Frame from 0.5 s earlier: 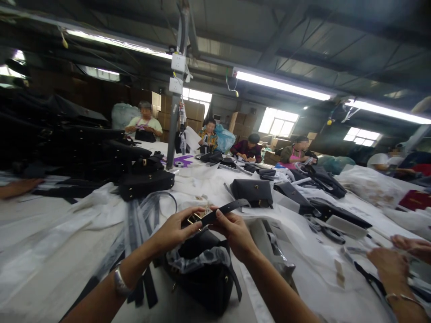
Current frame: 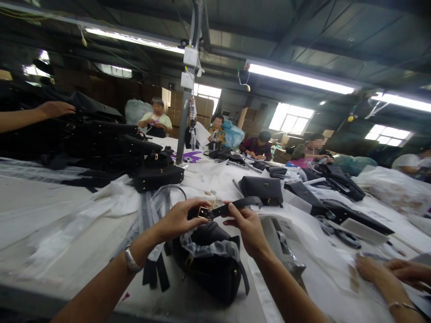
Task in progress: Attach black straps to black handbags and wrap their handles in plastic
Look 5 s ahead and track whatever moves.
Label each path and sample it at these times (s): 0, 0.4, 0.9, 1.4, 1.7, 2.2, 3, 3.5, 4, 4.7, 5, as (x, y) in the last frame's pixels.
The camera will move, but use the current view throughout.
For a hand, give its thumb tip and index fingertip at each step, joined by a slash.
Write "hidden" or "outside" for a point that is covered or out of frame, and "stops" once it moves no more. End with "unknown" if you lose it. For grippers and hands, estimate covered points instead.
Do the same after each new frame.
black leather strap: (230, 207) (224, 200) (202, 186) (222, 198) (233, 195) (226, 210) (228, 213) (230, 213) (230, 212) (242, 170) (230, 201)
left hand: (181, 225)/(185, 213) (179, 214)/(179, 206) (165, 202)/(166, 196) (177, 220)/(178, 210) (180, 223)/(181, 212) (173, 223)/(179, 216) (176, 228)/(181, 224) (182, 227)/(180, 222) (182, 225)/(178, 221) (175, 230)/(175, 219) (165, 228)/(164, 211)
right hand: (205, 209)/(198, 208) (173, 232)/(173, 218) (168, 250)/(169, 247) (200, 187)/(194, 191) (200, 198)/(193, 199) (199, 209)/(190, 211) (199, 212)/(190, 213) (191, 218)/(183, 216) (181, 222)/(174, 224) (222, 173)/(216, 170) (218, 158)/(207, 169)

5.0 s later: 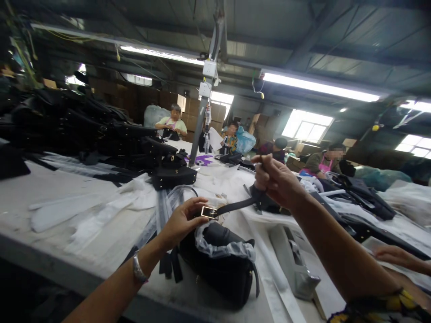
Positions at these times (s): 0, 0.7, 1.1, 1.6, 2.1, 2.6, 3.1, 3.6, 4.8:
black handbag: (219, 265) (219, 265) (219, 265) (219, 265) (219, 265) (230, 274) (226, 277) (226, 276) (226, 280)
black leather strap: (246, 203) (228, 216) (205, 210) (185, 205) (184, 205) (230, 197) (218, 220) (196, 232) (195, 243)
left hand: (183, 224)/(181, 209) (188, 225)/(186, 213) (176, 217)/(174, 210) (133, 214)/(128, 213) (177, 221)/(179, 211) (200, 235)/(201, 220) (177, 242)/(174, 232) (178, 245)/(174, 234) (181, 256)/(180, 244)
right hand: (237, 163)/(225, 172) (195, 211)/(209, 224) (186, 225)/(186, 213) (194, 217)/(193, 212) (186, 215)/(186, 208) (205, 167)/(198, 166) (196, 210)/(194, 218) (182, 231)/(177, 226) (179, 245)/(170, 239)

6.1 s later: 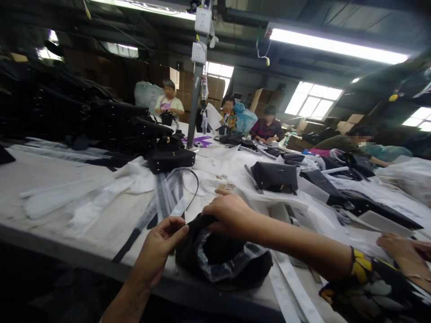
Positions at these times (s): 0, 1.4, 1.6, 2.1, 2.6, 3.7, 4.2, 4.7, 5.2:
black handbag: (226, 256) (231, 260) (247, 264) (259, 287) outside outside (353, 316) (353, 311) outside
black leather strap: (199, 224) (212, 212) (224, 208) (221, 232) (275, 298) outside (320, 321) (322, 320) outside
left hand: (160, 232)/(157, 229) (186, 215)/(190, 210) (207, 199)/(205, 217) (209, 220)/(208, 234) (253, 281)/(249, 271) (283, 217)/(283, 221) (308, 238)/(292, 226) (302, 241)/(287, 238) (313, 248)/(288, 231)
right hand: (180, 232)/(180, 226) (194, 225)/(190, 212) (211, 200)/(198, 182) (230, 208)/(220, 200) (254, 192)/(244, 184) (293, 243)/(283, 257) (294, 309)/(274, 319) (303, 306)/outside (322, 282)/(305, 284)

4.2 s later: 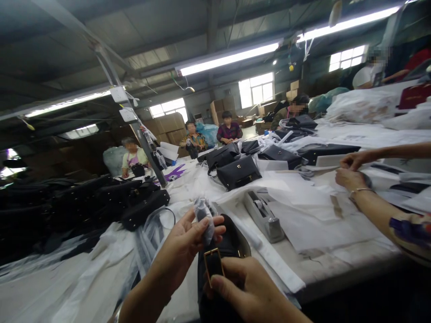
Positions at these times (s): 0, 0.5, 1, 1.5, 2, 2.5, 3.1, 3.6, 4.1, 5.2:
black handbag: (226, 260) (228, 256) (228, 266) (234, 266) (235, 260) (237, 263) (235, 260) (239, 261) (233, 264) (208, 271)
black leather strap: (215, 278) (215, 277) (225, 290) (233, 309) (223, 287) (222, 282) (222, 276) (227, 277) (231, 284) (205, 242)
left hand: (185, 220)/(186, 214) (180, 226)/(189, 225) (179, 228)/(186, 219) (193, 236)/(195, 235) (190, 237)/(199, 237) (200, 240)/(206, 240) (189, 255)/(192, 253) (187, 263)/(190, 266) (188, 251)/(192, 238) (178, 233)/(179, 223)
right hand: (185, 282)/(184, 299) (187, 275)/(185, 301) (196, 249)/(192, 256) (207, 267)/(201, 275) (188, 295)/(178, 312) (187, 281)/(191, 315) (187, 273)/(188, 302) (189, 267)/(192, 293) (187, 294)/(185, 275) (178, 250)/(178, 247)

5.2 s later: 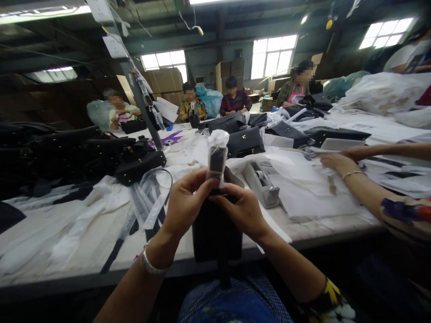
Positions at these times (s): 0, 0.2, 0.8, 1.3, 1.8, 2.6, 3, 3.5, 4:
black handbag: (218, 223) (208, 211) (207, 207) stops
black leather strap: (217, 197) (203, 191) (197, 214) stops
left hand: (190, 185)/(191, 176) (172, 184)/(168, 178) (171, 228)/(170, 222) (172, 226)/(171, 222) (169, 225)/(171, 221) (170, 225)/(170, 220) (171, 223)/(171, 218) (173, 225)/(173, 221) (171, 222)/(171, 219)
right hand: (186, 202)/(185, 200) (175, 187)/(175, 186) (176, 218)/(176, 215) (179, 222)/(175, 216) (177, 222)/(176, 216) (178, 223)/(177, 219) (179, 223)/(178, 216) (180, 223)/(179, 218) (180, 220)/(179, 214)

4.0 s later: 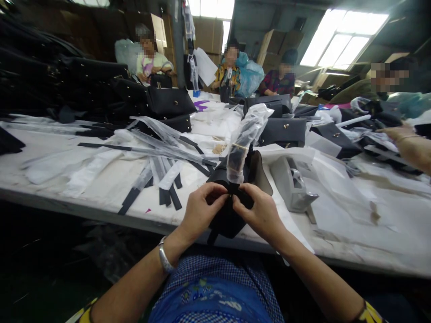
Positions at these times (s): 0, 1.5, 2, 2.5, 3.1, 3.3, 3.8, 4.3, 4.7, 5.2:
black handbag: (236, 196) (230, 192) (230, 192) (230, 192) (230, 192) (232, 190) (231, 189) (234, 187) (240, 191) (236, 185)
black leather strap: (226, 203) hidden (210, 219) (210, 219) (211, 222) (203, 235) (198, 230) (204, 231) (213, 228) (209, 228)
translucent plastic sleeve: (170, 175) (167, 172) (183, 200) (201, 257) (189, 266) (179, 261) (175, 273) (185, 274) (208, 239) (207, 234)
left hand: (201, 199)/(201, 197) (167, 181)/(166, 179) (151, 216)/(145, 219) (164, 287)/(167, 251) (165, 251)/(164, 250) (158, 256)/(157, 255) (157, 261)/(159, 253) (162, 252)/(164, 246) (186, 211)/(186, 209) (180, 217)/(183, 216)

